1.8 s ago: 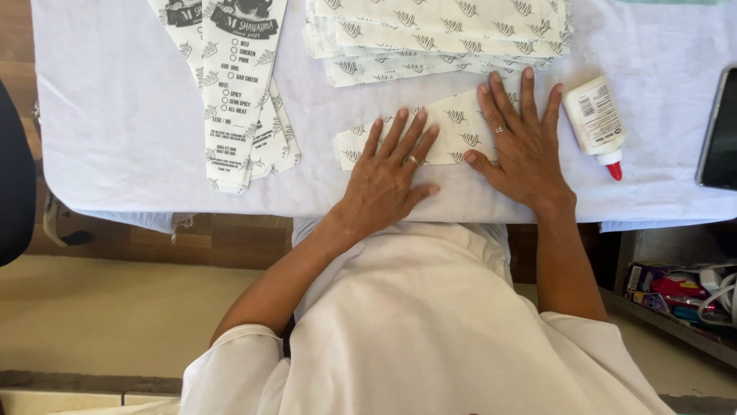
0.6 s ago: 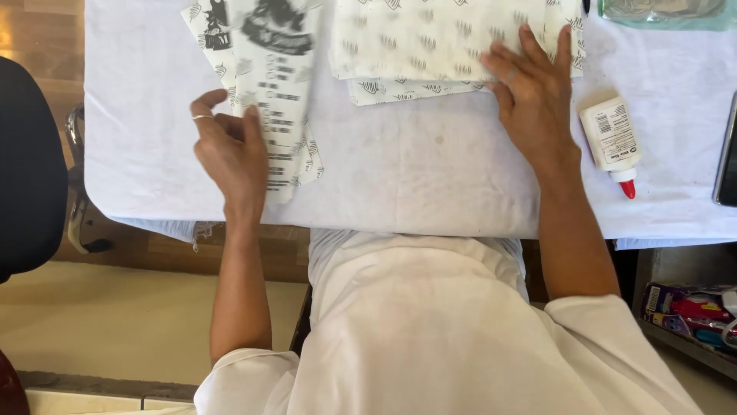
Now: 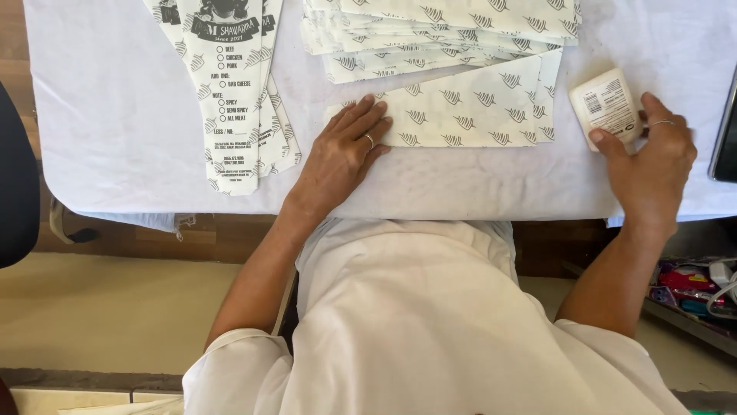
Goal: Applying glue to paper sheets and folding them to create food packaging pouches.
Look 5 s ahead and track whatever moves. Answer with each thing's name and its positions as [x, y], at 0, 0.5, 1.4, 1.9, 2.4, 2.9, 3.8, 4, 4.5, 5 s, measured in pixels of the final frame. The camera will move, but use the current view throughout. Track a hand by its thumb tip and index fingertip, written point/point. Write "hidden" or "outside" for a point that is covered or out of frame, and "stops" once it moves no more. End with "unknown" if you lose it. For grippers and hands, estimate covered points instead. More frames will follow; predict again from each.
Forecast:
white glue bottle with red tip: [606, 112] [564, 141] [600, 130] [452, 139] [390, 138] [584, 116] [592, 114] [592, 114] [592, 114] [597, 110]
tapered printed paper pouch: [455, 112] [455, 117] [456, 115] [445, 105] [448, 99] [448, 114] [450, 118] [447, 118] [405, 157] [227, 104]
left hand: [386, 144]/[388, 118] [375, 125]/[373, 122] [370, 119]/[366, 125] [366, 110]/[361, 118] [365, 116]/[362, 123] [373, 159]/[377, 154] [390, 173]/[377, 149] [430, 201]/[415, 143] [343, 186]/[333, 186] [240, 112]/[242, 94]
right hand: [595, 135]/[650, 100] [550, 151]/[583, 134] [591, 132]/[618, 122] [445, 147]/[465, 131] [396, 147]/[412, 129] [600, 105]/[618, 87] [479, 167]/[514, 115] [492, 160]/[533, 107] [511, 131]/[514, 111] [578, 132]/[636, 102]

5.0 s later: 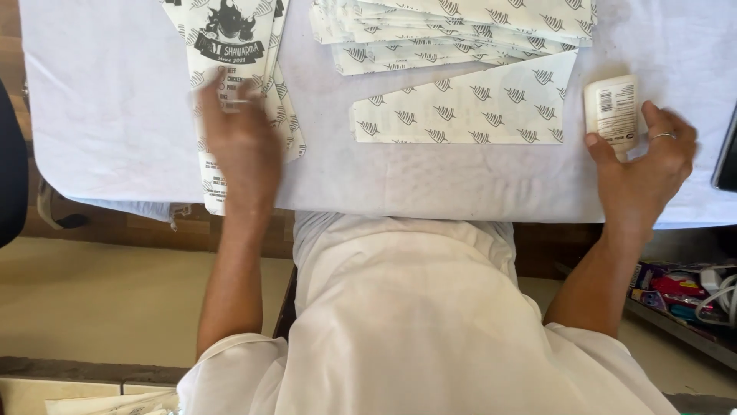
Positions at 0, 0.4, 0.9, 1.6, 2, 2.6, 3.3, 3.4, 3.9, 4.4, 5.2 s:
white glue bottle with red tip: [611, 115] [685, 140] [527, 131] [649, 132] [559, 125] [407, 132] [622, 120] stops
tapered printed paper pouch: [466, 110] [472, 104] [471, 103] [478, 106] [470, 105] [469, 94] [455, 112] [445, 113] [440, 111] [428, 139] [435, 165]
left hand: [249, 101]/[253, 82] [406, 140]/[407, 126] [391, 115]/[394, 114] [394, 114]/[393, 116] [393, 110]/[382, 121] [383, 100]/[375, 116] [379, 174]/[385, 148] [381, 176]/[390, 149] [356, 180]/[343, 173] [416, 217]/[421, 159] [365, 200]/[351, 206]
right hand: [590, 137]/[652, 109] [652, 146]/[682, 128] [510, 145]/[545, 123] [634, 129]/[654, 128] [544, 130]/[569, 117] [401, 143]/[419, 125] [532, 129]/[548, 100] [433, 175]/[447, 127] [506, 153]/[560, 106] [413, 184]/[427, 120] [498, 29]/outside

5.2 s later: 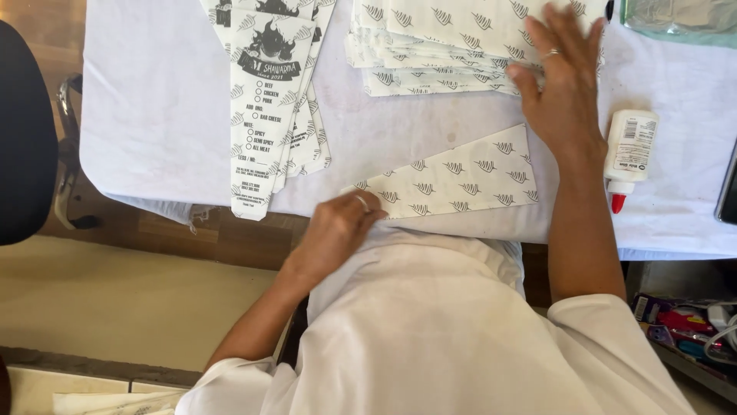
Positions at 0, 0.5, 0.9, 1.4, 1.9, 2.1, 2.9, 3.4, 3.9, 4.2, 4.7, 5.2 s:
white glue bottle with red tip: [630, 152] [630, 152] [630, 152] [660, 160] [540, 172] [560, 167] [560, 161] [440, 164] [616, 140] [626, 141] [632, 152] [632, 152]
tapered printed paper pouch: [451, 182] [453, 186] [261, 81] [264, 101] stops
tapered printed paper pouch: hidden [508, 61] [488, 143] [491, 144] [478, 141] [481, 140] [476, 136] [469, 129] [465, 143] stops
left hand: [385, 211]/[371, 216] [396, 215]/[405, 207] [239, 113]/[221, 93] [426, 176]/[428, 154] [404, 146]/[404, 143] [400, 138]/[398, 139] [397, 134]/[395, 137] [393, 131]/[387, 135] [407, 180]/[406, 159] [407, 172]/[408, 165] [392, 200]/[398, 173] [448, 217]/[452, 165]
right hand: [515, 63]/[531, 25] [549, 83]/[535, 71] [528, 166]/[541, 147] [638, 164]/[659, 156] [528, 183]/[558, 171] [546, 174]/[576, 163] [553, 167]/[579, 156] [435, 174]/[455, 161] [632, 128]/[639, 125] [609, 141]/[625, 126] [517, 195]/[539, 147] [466, 170]/[484, 122]

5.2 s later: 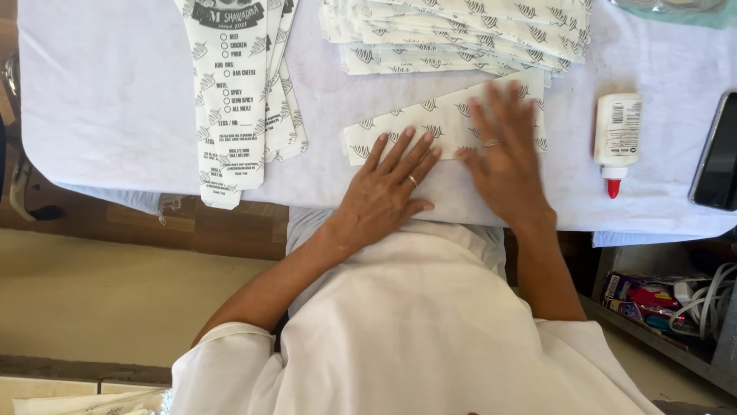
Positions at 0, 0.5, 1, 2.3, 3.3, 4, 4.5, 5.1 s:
white glue bottle with red tip: [617, 136] [617, 136] [617, 136] [509, 142] [530, 135] [383, 143] [616, 124] [609, 138]
tapered printed paper pouch: [449, 124] [439, 158] [272, 60] [264, 81] stops
tapered printed paper pouch: hidden hidden outside [453, 115] [440, 115] [444, 105] [430, 121] [423, 125]
left hand: [435, 202]/[439, 148] [405, 204]/[413, 186] [250, 87]/[246, 90] [386, 115]/[379, 117] [383, 108]/[376, 114] [377, 106]/[371, 115] [373, 163]/[375, 154] [349, 163]/[353, 163]
right hand: [454, 153]/[473, 102] [546, 102]/[564, 86] [492, 52]/outside [490, 155]/[524, 139] [518, 142]/[552, 128] [383, 158]/[407, 138] [617, 121]/[640, 107] [475, 144]/[474, 142]

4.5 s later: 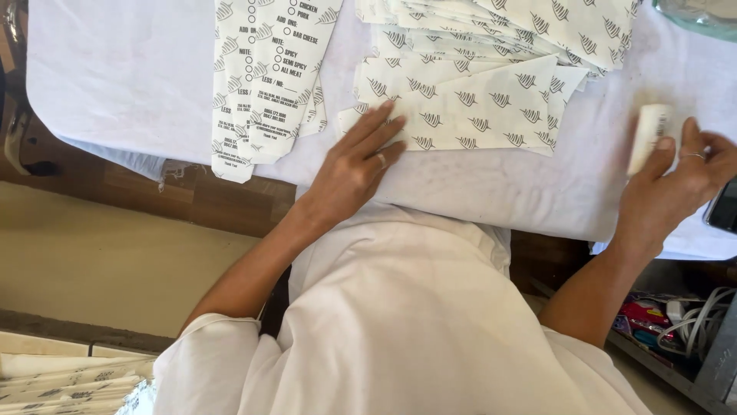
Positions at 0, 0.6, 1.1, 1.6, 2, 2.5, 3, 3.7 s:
white glue bottle with red tip: [649, 138] [644, 152] [644, 152] [644, 152] [644, 152] [644, 152] [644, 152] [672, 155]
tapered printed paper pouch: [463, 115] [453, 118] [449, 118] [465, 119] [440, 122] [439, 177] [250, 54] [253, 54]
tapered printed paper pouch: [432, 71] [432, 71] [432, 71] [432, 71] [432, 71] [461, 95] [470, 106] [478, 112]
left hand: [398, 152]/[402, 144] [373, 150]/[376, 150] [385, 162]/[403, 150] [472, 163]/[457, 89] [413, 195]/[358, 115] [413, 182]/[425, 166] [209, 59]/[207, 39] [412, 139]/[414, 112]
right hand: [651, 135]/[677, 123] [504, 143]/[504, 141] [449, 133]/[457, 85] [479, 141]/[515, 73] [480, 140]/[527, 69] [535, 128]/[536, 76] [554, 124]/[575, 102] [665, 156]/[704, 136]

